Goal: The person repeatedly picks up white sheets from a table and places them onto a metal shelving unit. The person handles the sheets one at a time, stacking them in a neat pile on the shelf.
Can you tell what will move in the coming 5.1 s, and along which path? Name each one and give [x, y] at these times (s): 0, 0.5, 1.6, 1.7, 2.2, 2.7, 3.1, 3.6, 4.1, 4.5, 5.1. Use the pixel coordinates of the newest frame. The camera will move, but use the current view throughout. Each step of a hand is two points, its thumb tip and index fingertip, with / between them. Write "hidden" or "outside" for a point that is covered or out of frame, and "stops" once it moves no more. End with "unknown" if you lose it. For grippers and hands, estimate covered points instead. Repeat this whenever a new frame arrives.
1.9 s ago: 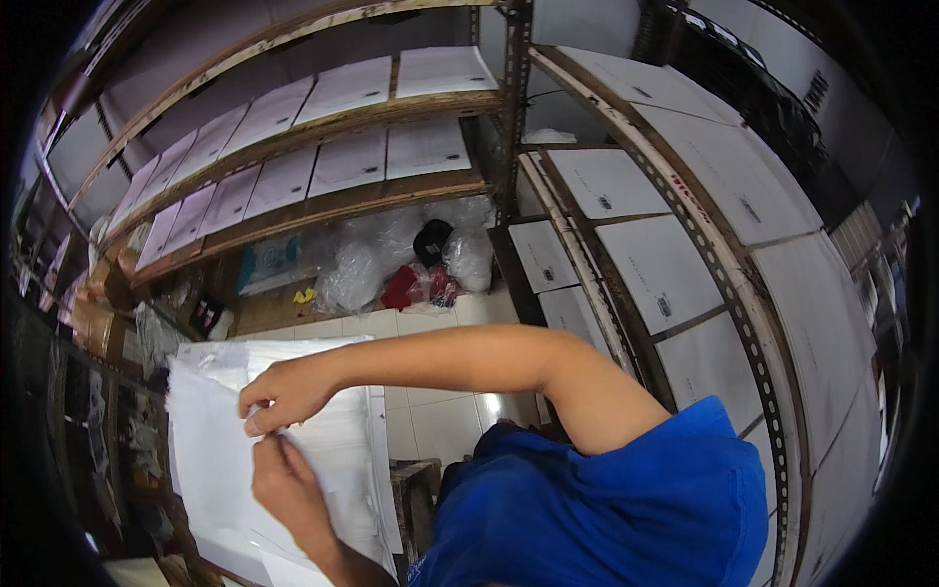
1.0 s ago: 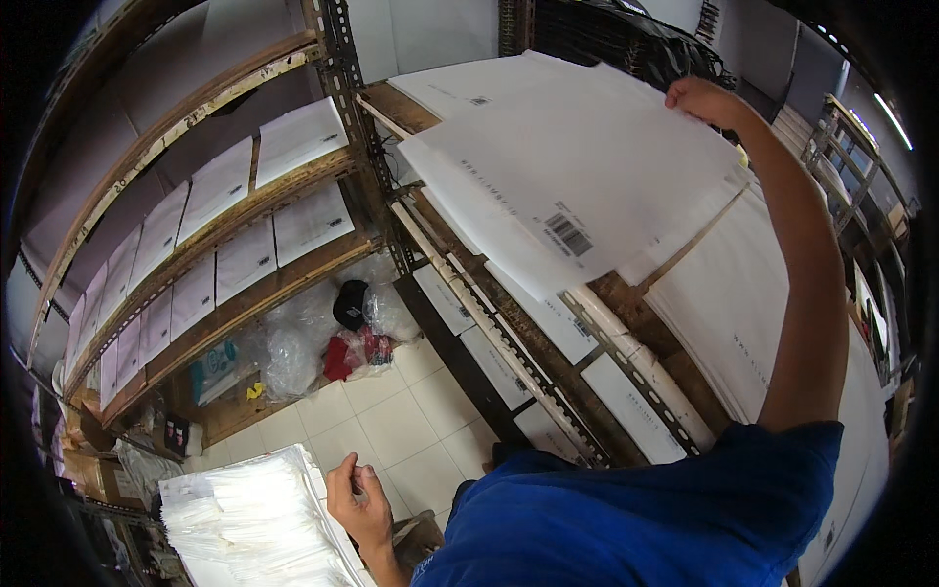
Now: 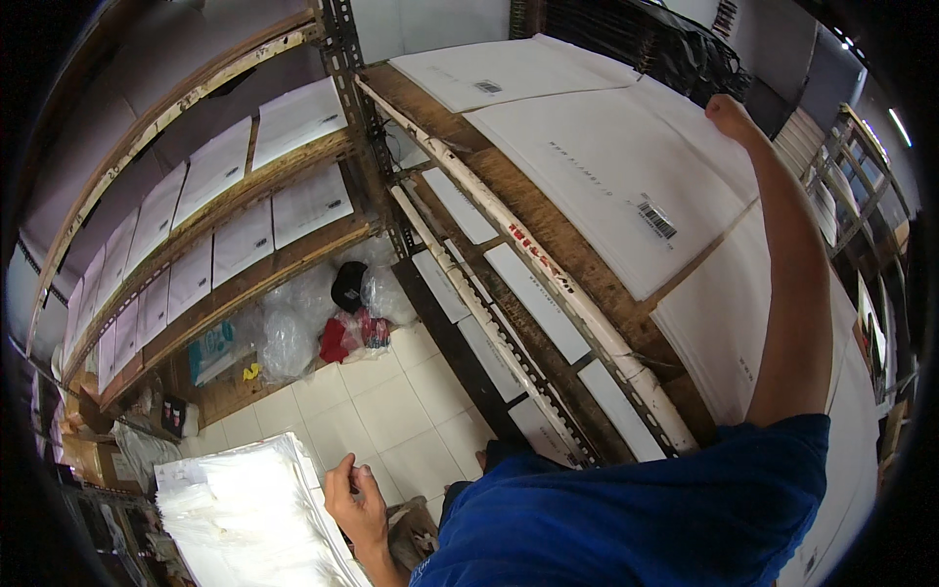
white printed plastic sheet: [616, 173] [625, 148] stops
white printed plastic sheet: hidden hidden outside outside outside outside [761, 431] [752, 339] [751, 316] [756, 319] [761, 311]
left hand: [361, 470]/[352, 458] [366, 543]/[350, 535] outside outside outside outside outside unknown
right hand: [714, 111]/[710, 113] [521, 25]/[516, 25] outside outside outside outside [856, 244]/[842, 225] [810, 221]/[802, 217] [813, 204]/[804, 201] [813, 205]/[803, 201] [796, 152]/[785, 139]

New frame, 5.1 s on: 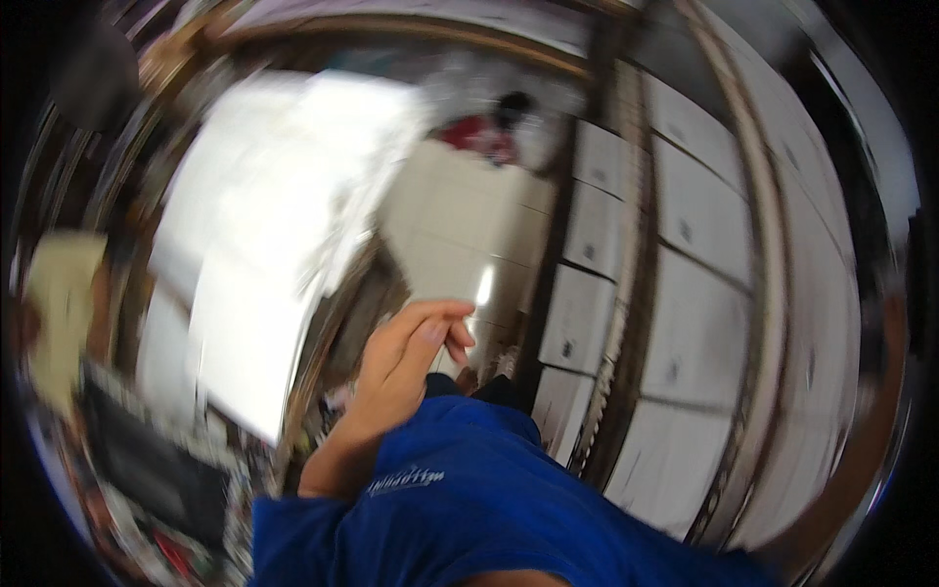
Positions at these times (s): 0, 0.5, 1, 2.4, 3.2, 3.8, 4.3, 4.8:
white printed plastic sheet: [164, 345] [164, 345] [164, 345] [232, 295] [745, 584] [751, 518] [767, 520] [767, 520]
left hand: [437, 321]/[468, 310] [267, 312]/[261, 302] [208, 302]/[184, 294] [254, 314]/[257, 302] [418, 477]/[422, 453] [437, 477]/[437, 459] [425, 479]/[425, 463] [327, 428]/[315, 410]
right hand: [882, 306]/[882, 292] [773, 62]/[760, 49] [438, 128]/[402, 123] [244, 319]/[266, 288] [836, 519]/[837, 510] [817, 509]/[817, 501] [833, 493]/[833, 493] unknown

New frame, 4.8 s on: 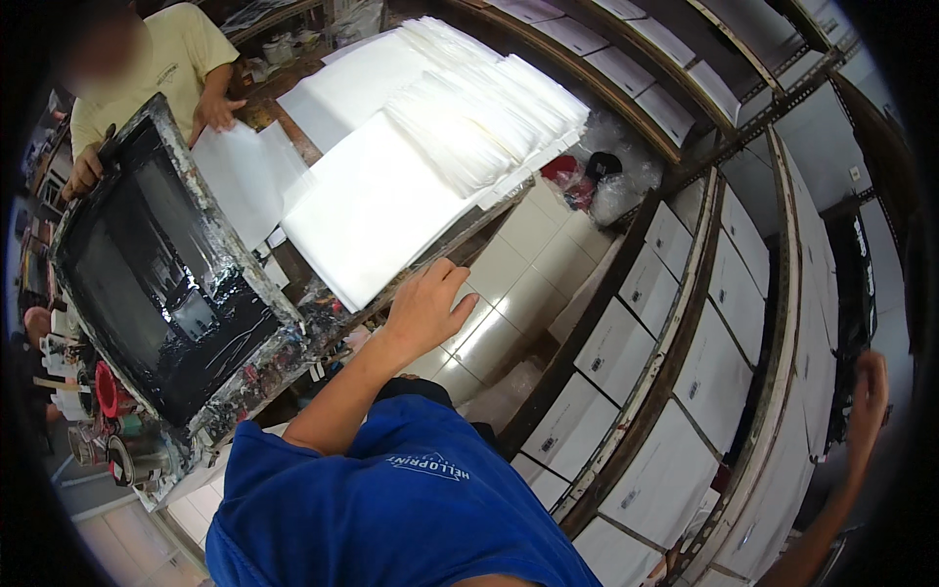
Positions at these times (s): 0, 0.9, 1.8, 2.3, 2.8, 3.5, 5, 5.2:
white printed plastic sheet: [246, 179] [295, 168] [758, 542] outside stops
white printed plastic sheet: hidden hidden hidden hidden hidden [267, 198] [316, 170] [322, 165]
left hand: [470, 297]/[466, 278] [386, 156]/[374, 132] [580, 422]/[611, 396] [539, 437]/[553, 426] unknown
right hand: [865, 372]/[864, 363] [684, 339]/[676, 321] [765, 570]/[771, 554] outside outside unknown

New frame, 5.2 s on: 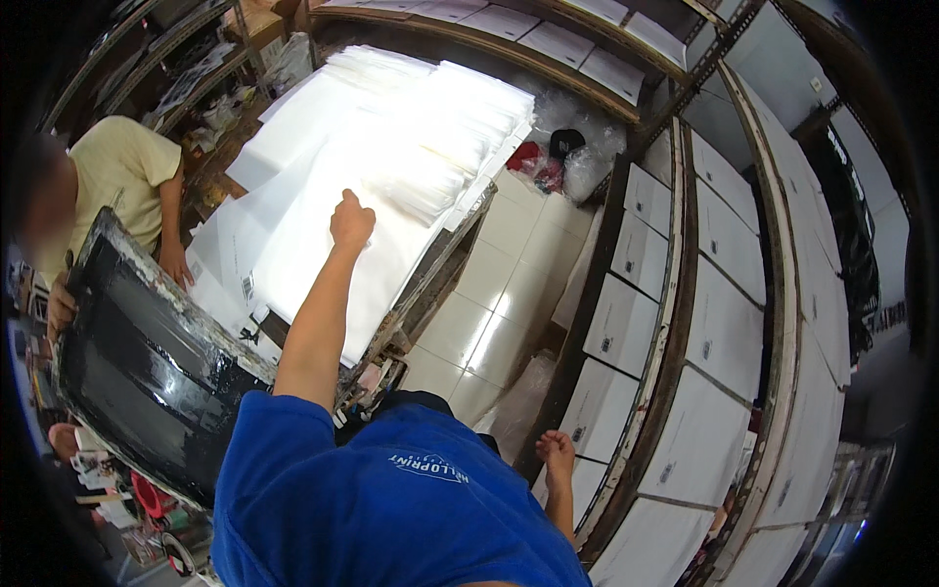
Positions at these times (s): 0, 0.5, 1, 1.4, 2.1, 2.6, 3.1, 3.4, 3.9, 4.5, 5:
white printed plastic sheet: [286, 227] [494, 278] [670, 554] outside outside outside hidden hidden hidden outside outside
left hand: [363, 210]/[351, 201] [522, 364]/[529, 354] [583, 458]/[605, 450] [571, 474]/[586, 468] [507, 504]/[517, 493] [514, 496]/[525, 485] [514, 457]/[517, 441] [458, 385]/[454, 365] [447, 399]/[442, 378] [492, 418]/[496, 393] [475, 449]/[475, 426]
right hand: [549, 437]/[548, 434] [545, 341]/[544, 326] outside unknown

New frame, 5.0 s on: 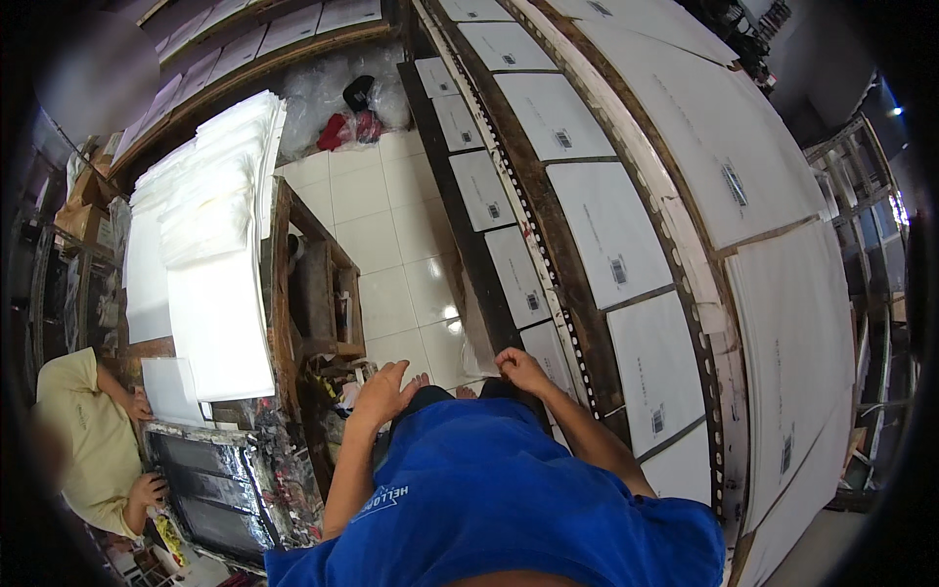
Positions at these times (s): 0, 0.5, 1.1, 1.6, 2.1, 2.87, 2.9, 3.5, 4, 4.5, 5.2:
white printed plastic sheet: [170, 389] [170, 389] [170, 389] [170, 389] [170, 389] [208, 364] [208, 365] [248, 308] [470, 434] [607, 540] [600, 532]
left hand: [417, 384]/[405, 364] [447, 396]/[436, 377] [451, 395]/[438, 375] [425, 376]/[415, 364] [226, 309]/[216, 311] [214, 287]/[209, 288] [210, 288]/[207, 288] [351, 338]/[344, 333] [517, 487]/[527, 483] [570, 582]/[589, 569] outside/[586, 577]
right hand: [502, 363]/[497, 360] [546, 317]/[541, 311] [555, 312]/[551, 308] [563, 305]/[560, 303] [572, 300]/[569, 299] [581, 307]/[578, 307] [581, 307]/[578, 306] [462, 316]/[465, 291] [515, 447]/[518, 430] [631, 545]/[631, 538] [632, 543]/[631, 534]

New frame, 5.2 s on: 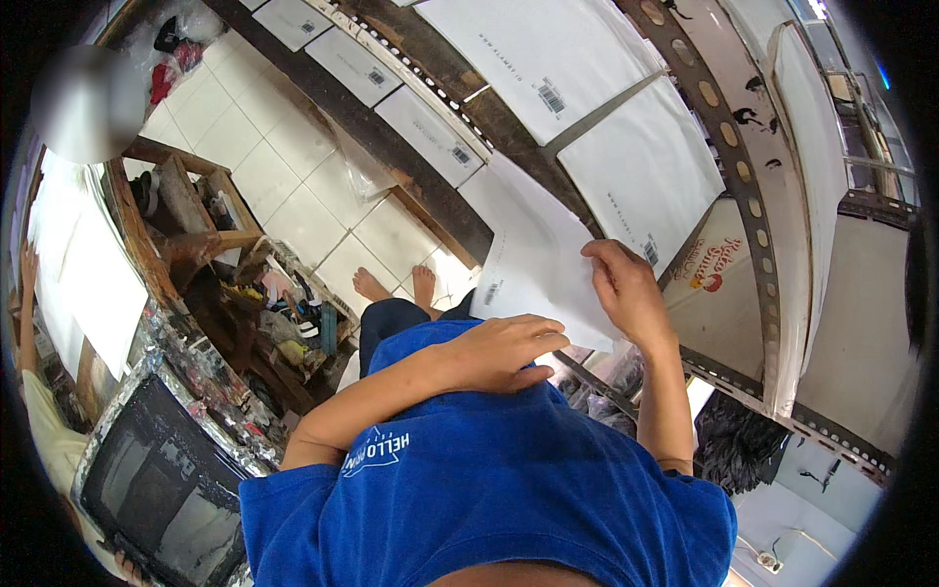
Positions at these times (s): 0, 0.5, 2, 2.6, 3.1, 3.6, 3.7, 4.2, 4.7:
white printed plastic sheet: [540, 257] [593, 208] [640, 174] [622, 185] [637, 182] stops
left hand: [546, 375]/[566, 343] [425, 297]/[421, 280] [363, 354]/[364, 357] [370, 333]/[372, 336] [365, 330]/[364, 333] [370, 320]/[368, 322] [363, 315]/[361, 318] [321, 280]/[322, 283] [296, 288]/[299, 291]
right hand: [602, 265]/[593, 252] [691, 190]/[688, 187] [723, 130]/[722, 127] [665, 122]/[662, 122] [648, 143]/[650, 141] [650, 120]/[650, 115] [641, 98]/[640, 91] [445, 59]/[434, 48] [406, 74]/[397, 61]

